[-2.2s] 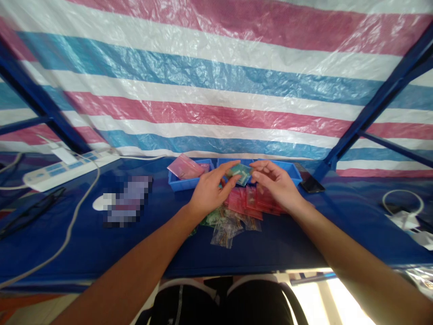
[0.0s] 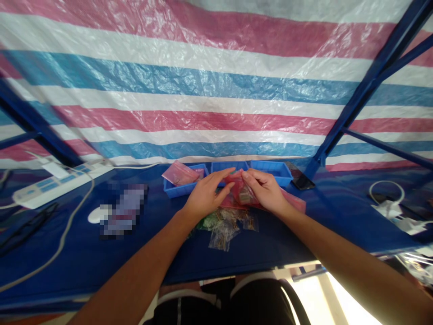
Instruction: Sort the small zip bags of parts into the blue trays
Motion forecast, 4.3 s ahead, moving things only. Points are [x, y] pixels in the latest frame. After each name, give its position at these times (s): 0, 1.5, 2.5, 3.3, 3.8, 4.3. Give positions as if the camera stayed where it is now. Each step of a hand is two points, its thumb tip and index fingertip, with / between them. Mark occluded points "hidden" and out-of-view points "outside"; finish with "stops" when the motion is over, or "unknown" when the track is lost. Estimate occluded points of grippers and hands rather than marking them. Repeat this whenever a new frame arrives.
red zip bag of parts: [237, 185] [234, 181] [229, 176] [239, 172] [234, 173] [246, 172]
left hand: [232, 186]/[235, 170] [229, 180]/[230, 170] [228, 178]/[225, 164] [226, 176]/[229, 169] [230, 179]/[234, 172] [234, 183]/[234, 168]
right hand: [244, 175]/[241, 184] [239, 179]/[240, 173] [239, 181]/[241, 178] [242, 176]/[249, 174] [242, 176]/[246, 164] [247, 170]/[251, 171]

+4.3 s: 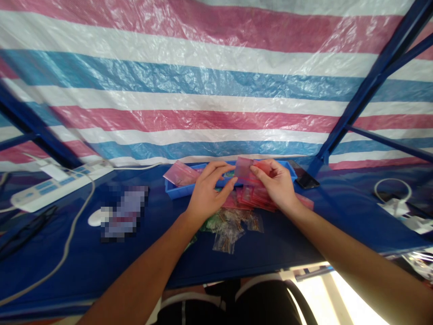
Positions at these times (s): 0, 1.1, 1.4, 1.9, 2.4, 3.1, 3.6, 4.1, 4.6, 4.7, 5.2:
red zip bag of parts: [250, 172] [186, 159] [188, 163] [186, 172] [189, 170] [192, 172] [188, 175] stops
pinkish-red zip bag of parts: [181, 175] [192, 174] [193, 174] hidden hidden hidden hidden hidden hidden hidden hidden
clear zip bag of small parts: [225, 240] [225, 240] [225, 240] [225, 240] [225, 240] [225, 240] [225, 240] [222, 232] [230, 200] [231, 194] [238, 192]
left hand: [238, 183]/[238, 167] [185, 158]/[176, 140] [184, 161]/[180, 145] [177, 168]/[175, 157] [179, 166]/[181, 155] [182, 173]/[177, 155] [182, 170]/[181, 160] [233, 169]/[242, 164] [228, 179]/[236, 174] [228, 180]/[237, 174] [236, 187]/[246, 179]
right hand: [251, 169]/[255, 171] [250, 174]/[247, 177] [249, 172]/[247, 176] [248, 175]/[246, 179] [247, 175]/[245, 180] [247, 175]/[246, 182] [244, 181]/[244, 186] [223, 252]/[209, 227] [226, 202]/[220, 200] [230, 191]/[225, 191] [239, 179]/[233, 186]

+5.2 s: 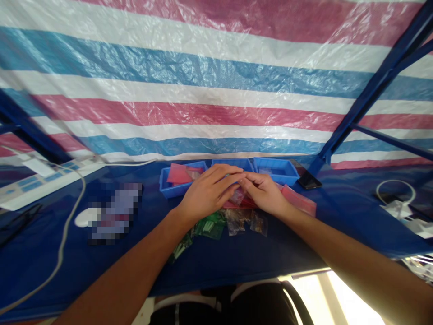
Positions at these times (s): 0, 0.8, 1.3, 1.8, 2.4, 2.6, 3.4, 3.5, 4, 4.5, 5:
clear zip bag of small parts: [237, 193] [235, 190] [236, 181] [237, 179] [236, 181] [236, 181] [236, 181] [236, 181] [239, 183] stops
left hand: [235, 188]/[247, 179] [234, 185]/[240, 177] [233, 181]/[238, 169] [235, 182]/[239, 166] [233, 179]/[237, 174] [234, 181]/[238, 176] [232, 180]/[239, 178] [232, 180]/[238, 177] [237, 186]/[240, 178] [238, 188]/[241, 181] [236, 183]/[240, 181]
right hand: [239, 179]/[233, 186] [240, 177]/[235, 173] [238, 180]/[240, 168] [242, 177]/[245, 178] [237, 181]/[239, 169] [238, 180]/[242, 166] [238, 180]/[240, 176] [238, 179]/[240, 176] [240, 177]/[240, 179] [240, 178]/[240, 183] [239, 178]/[241, 178]

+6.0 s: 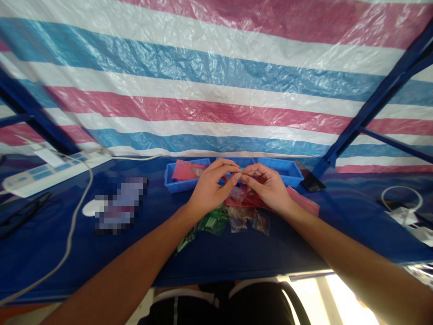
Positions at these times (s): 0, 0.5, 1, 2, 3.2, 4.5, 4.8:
clear zip bag of small parts: [241, 181] [244, 180] [244, 178] [247, 180] [246, 181] [256, 184] [253, 177]
left hand: [240, 177]/[243, 173] [241, 183]/[248, 172] [239, 182]/[250, 172] [242, 184]/[248, 175] [243, 186]/[248, 179] [243, 186]/[250, 175] [241, 181]/[247, 175]
right hand: [242, 178]/[243, 175] [245, 174]/[248, 173] [247, 173]/[247, 166] [246, 175]/[244, 172] [246, 178]/[241, 173] [253, 166]/[252, 179] [255, 165]/[252, 175]

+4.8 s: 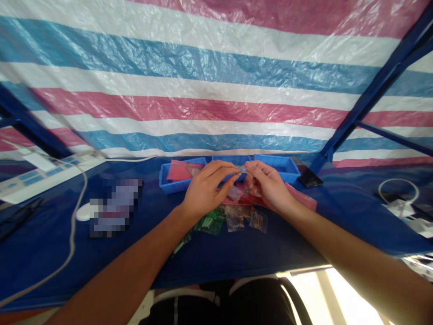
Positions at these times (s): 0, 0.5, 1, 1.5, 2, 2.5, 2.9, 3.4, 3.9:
clear zip bag of small parts: [248, 175] [242, 175] [264, 172] [265, 168] [266, 163] [263, 164] [268, 168] stops
left hand: [235, 180]/[241, 173] [236, 178]/[237, 176] [246, 207]/[246, 190] [244, 200]/[244, 189] [241, 196]/[244, 189] [239, 192]/[242, 183] [238, 191]/[243, 183] [236, 192]/[245, 186] [239, 186]/[249, 181]
right hand: [249, 163]/[247, 174] [243, 173]/[243, 172] [264, 170]/[260, 171] [259, 169]/[261, 176] [267, 157]/[265, 159] [263, 157]/[262, 158] [272, 157]/[269, 155] [259, 166]/[258, 170] [240, 191]/[237, 181]

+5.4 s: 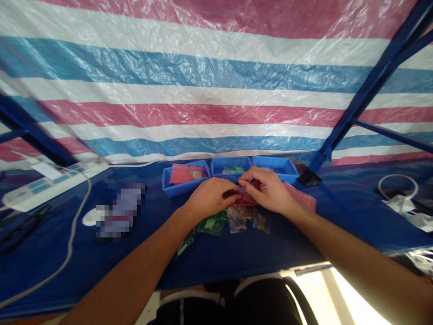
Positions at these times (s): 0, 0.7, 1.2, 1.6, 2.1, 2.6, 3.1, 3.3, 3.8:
clear zip bag of small parts: [244, 190] [242, 183] [245, 186] [249, 184] [250, 187] [249, 191] [249, 189] [252, 186] [243, 183]
left hand: [238, 197]/[241, 194] [239, 184]/[242, 173] [241, 189]/[245, 174] [242, 193]/[251, 183] [242, 194]/[249, 191] [244, 204]/[246, 202] [245, 204]/[250, 202] [244, 199]/[248, 199] [237, 183]/[242, 181]
right hand: [243, 183]/[241, 186] [243, 178]/[243, 175] [243, 178]/[245, 180] [248, 173]/[249, 173] [246, 176]/[246, 176] [242, 180]/[244, 184] [243, 176]/[244, 180] [246, 173]/[246, 177] [244, 179]/[242, 179]

